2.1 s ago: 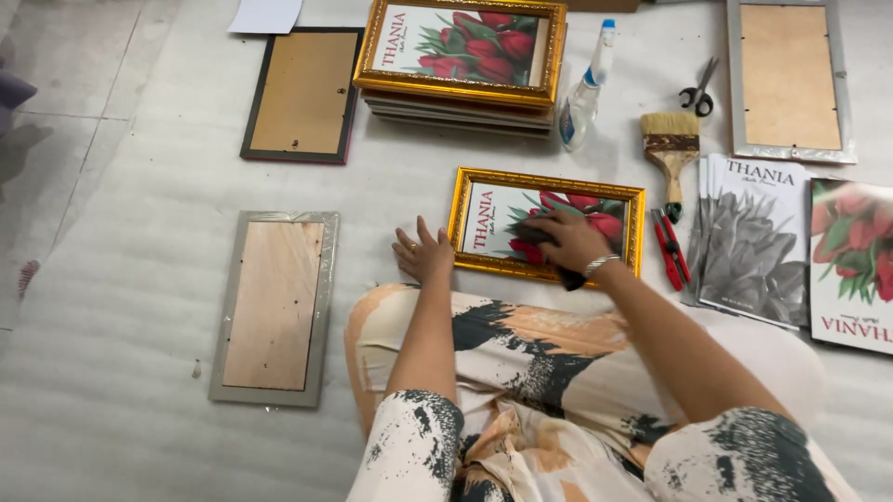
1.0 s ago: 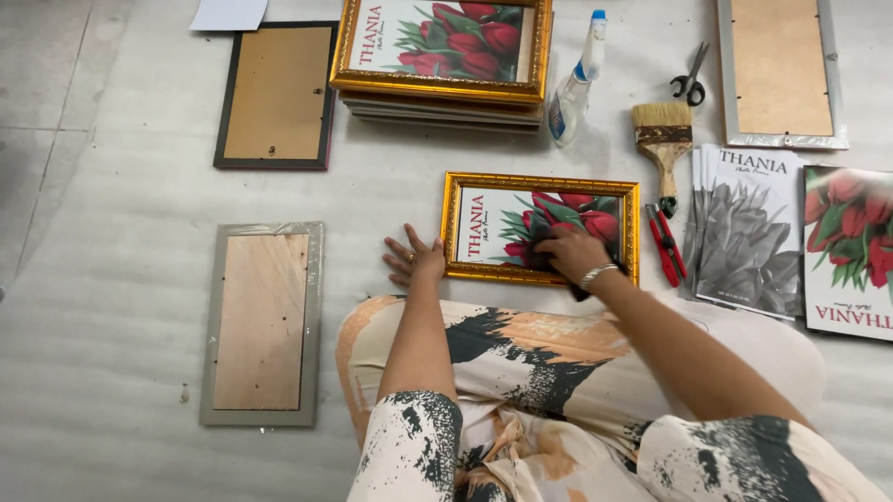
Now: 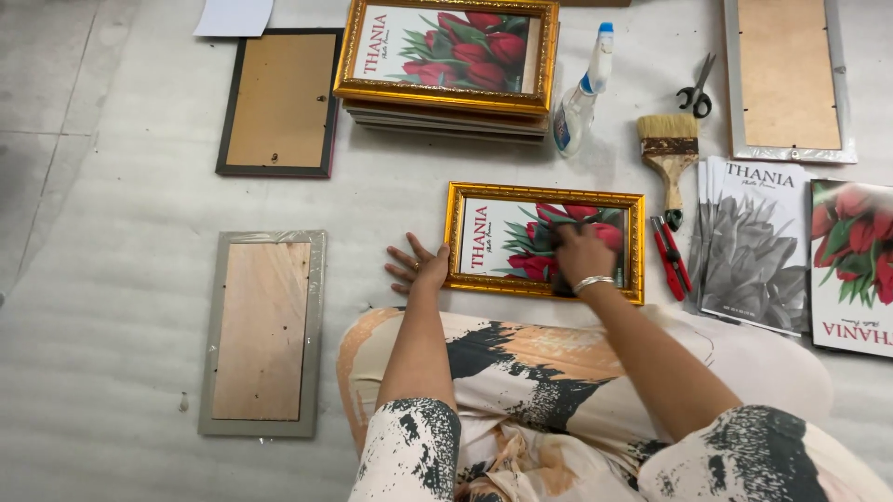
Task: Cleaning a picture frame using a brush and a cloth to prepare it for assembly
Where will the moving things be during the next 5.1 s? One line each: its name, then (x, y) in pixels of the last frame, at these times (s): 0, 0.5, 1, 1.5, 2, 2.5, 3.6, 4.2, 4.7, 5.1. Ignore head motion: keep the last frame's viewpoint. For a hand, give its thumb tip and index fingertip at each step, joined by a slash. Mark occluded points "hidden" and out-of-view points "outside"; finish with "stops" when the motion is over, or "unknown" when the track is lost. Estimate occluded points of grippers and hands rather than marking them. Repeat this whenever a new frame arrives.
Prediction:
dark wiping cloth: (564, 251) (469, 237) (544, 235) (619, 236) (491, 229) (496, 228) (569, 235) (481, 236) (582, 260) (581, 262)
right hand: (565, 251)/(561, 233) (471, 238)/(472, 224) (544, 231)/(543, 216) (617, 231)/(627, 217) (500, 216)/(506, 206) (497, 228)/(493, 206) (560, 228)/(590, 217) (479, 233)/(473, 210) (582, 254)/(566, 236) (581, 253)/(592, 236)

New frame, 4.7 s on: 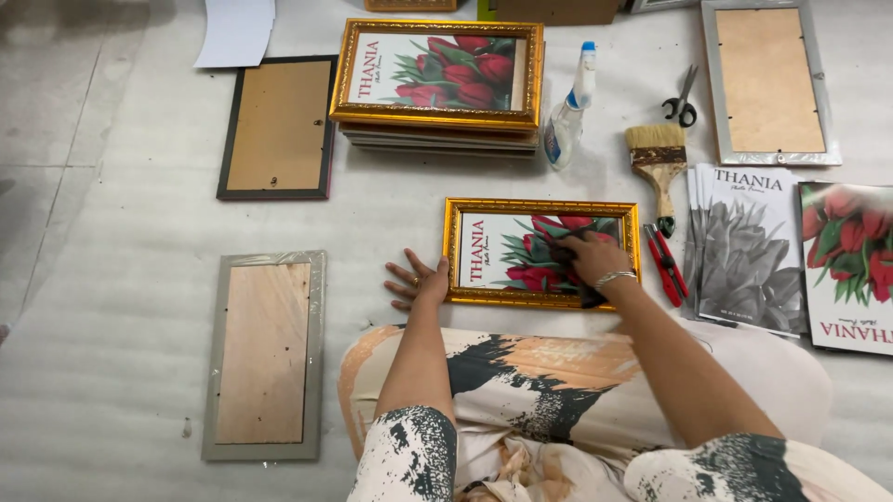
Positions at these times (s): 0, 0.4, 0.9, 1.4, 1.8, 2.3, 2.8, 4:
dark wiping cloth: (578, 265) (577, 267) (471, 243) (487, 267) (586, 272) (565, 282) (486, 277) (532, 280)
right hand: (578, 259)/(561, 242) (577, 258)/(587, 241) (471, 241)/(467, 223) (490, 267)/(477, 259) (585, 269)/(573, 254) (559, 280)/(550, 265) (486, 277)/(473, 266) (531, 277)/(516, 272)

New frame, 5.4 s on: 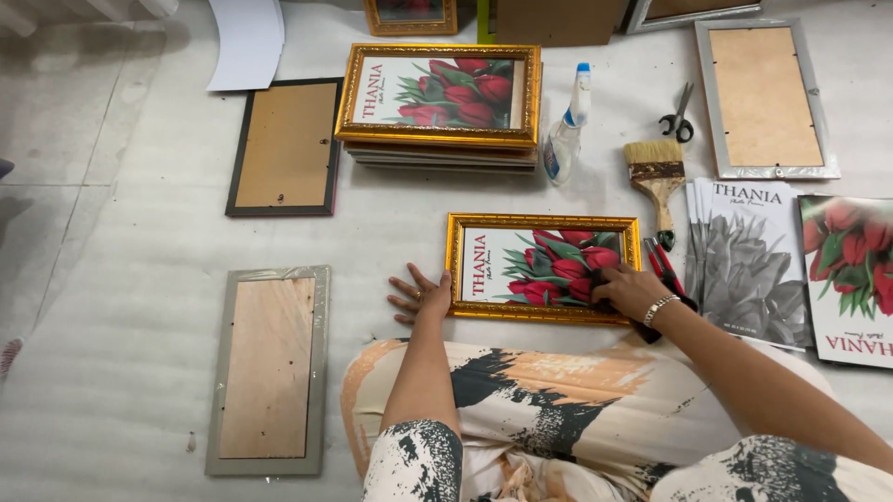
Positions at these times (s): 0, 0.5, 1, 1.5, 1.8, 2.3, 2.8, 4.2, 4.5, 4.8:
dark wiping cloth: (617, 300) (494, 292) (568, 290) (618, 294) (529, 279) (518, 271) (597, 263) (608, 267) (586, 268) (512, 264)
right hand: (615, 295)/(601, 297) (495, 290)/(483, 286) (568, 289)/(553, 292) (613, 287)/(598, 280) (530, 276)/(516, 269) (522, 267)/(510, 253) (597, 259)/(604, 245) (617, 249)/(628, 235) (595, 243)/(615, 234) (518, 248)/(536, 229)

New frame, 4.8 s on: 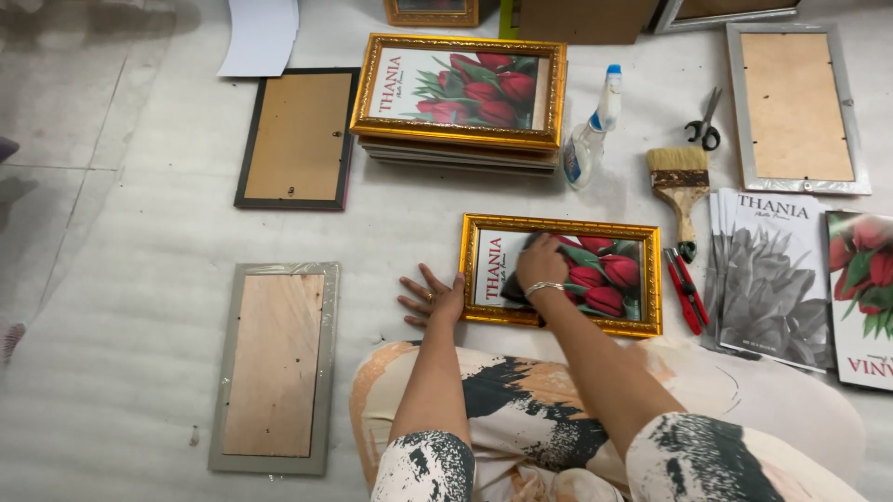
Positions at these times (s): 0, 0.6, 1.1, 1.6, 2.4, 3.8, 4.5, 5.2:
dark wiping cloth: (523, 269) (576, 275) (596, 273) (497, 265) (610, 302) (630, 308) (487, 283) (628, 309)
right hand: (530, 253)/(550, 234) (576, 261)/(571, 240) (608, 249)/(632, 247) (493, 259)/(503, 234) (618, 281)/(626, 272) (622, 298)/(619, 278) (485, 283)/(480, 261) (622, 302)/(600, 294)

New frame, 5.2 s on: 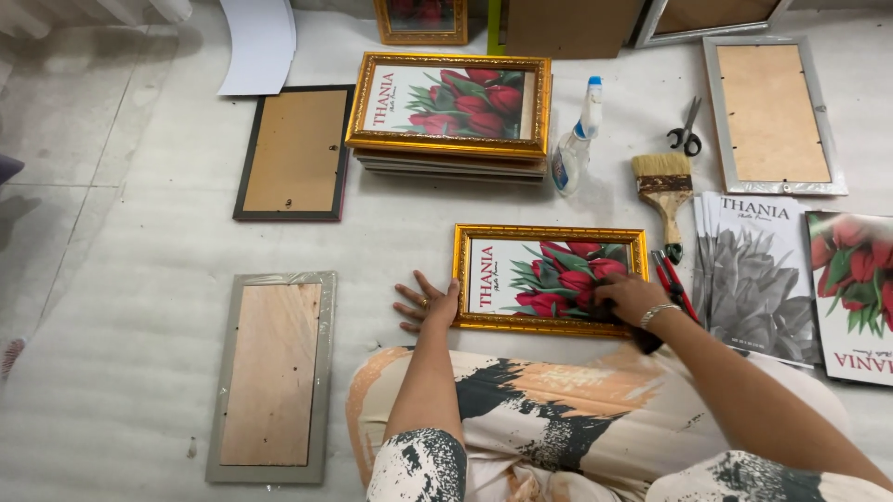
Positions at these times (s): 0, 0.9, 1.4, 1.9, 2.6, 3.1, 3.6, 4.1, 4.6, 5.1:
dark wiping cloth: (622, 311) (479, 304) (494, 298) (595, 308) (677, 294) (655, 256) (633, 328) (614, 264) (592, 325) (577, 269)
right hand: (616, 304)/(594, 297) (479, 297)/(475, 285) (482, 295)/(474, 302) (573, 301)/(556, 309) (639, 294)/(627, 292) (635, 253)/(626, 246) (623, 320)/(610, 305) (606, 258)/(603, 241) (575, 318)/(562, 305) (570, 262)/(567, 243)

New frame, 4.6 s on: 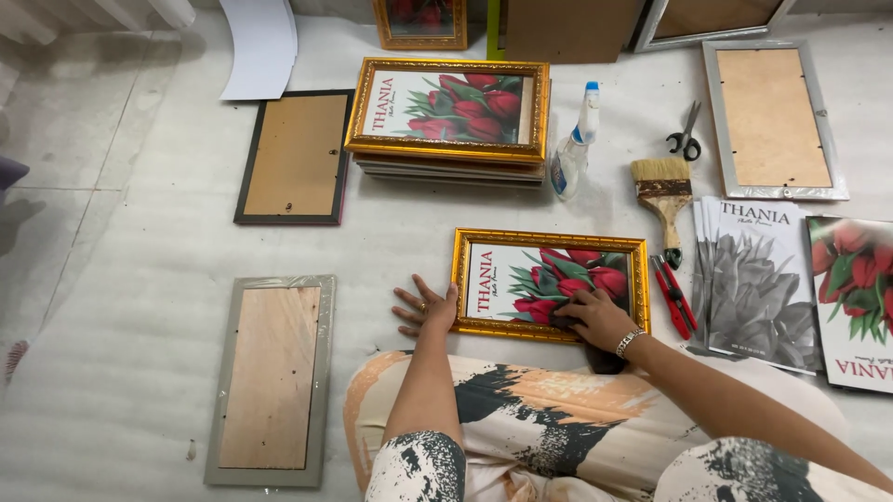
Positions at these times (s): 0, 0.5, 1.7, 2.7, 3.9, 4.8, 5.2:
dark wiping cloth: (592, 332) (577, 275) (509, 309) (487, 281) (542, 279) (493, 300) (488, 273)
right hand: (575, 325)/(562, 311) (570, 268)/(566, 249) (506, 303)/(491, 291) (484, 275)/(476, 261) (537, 271)/(534, 249) (491, 299)/(481, 299) (488, 267)/(476, 258)

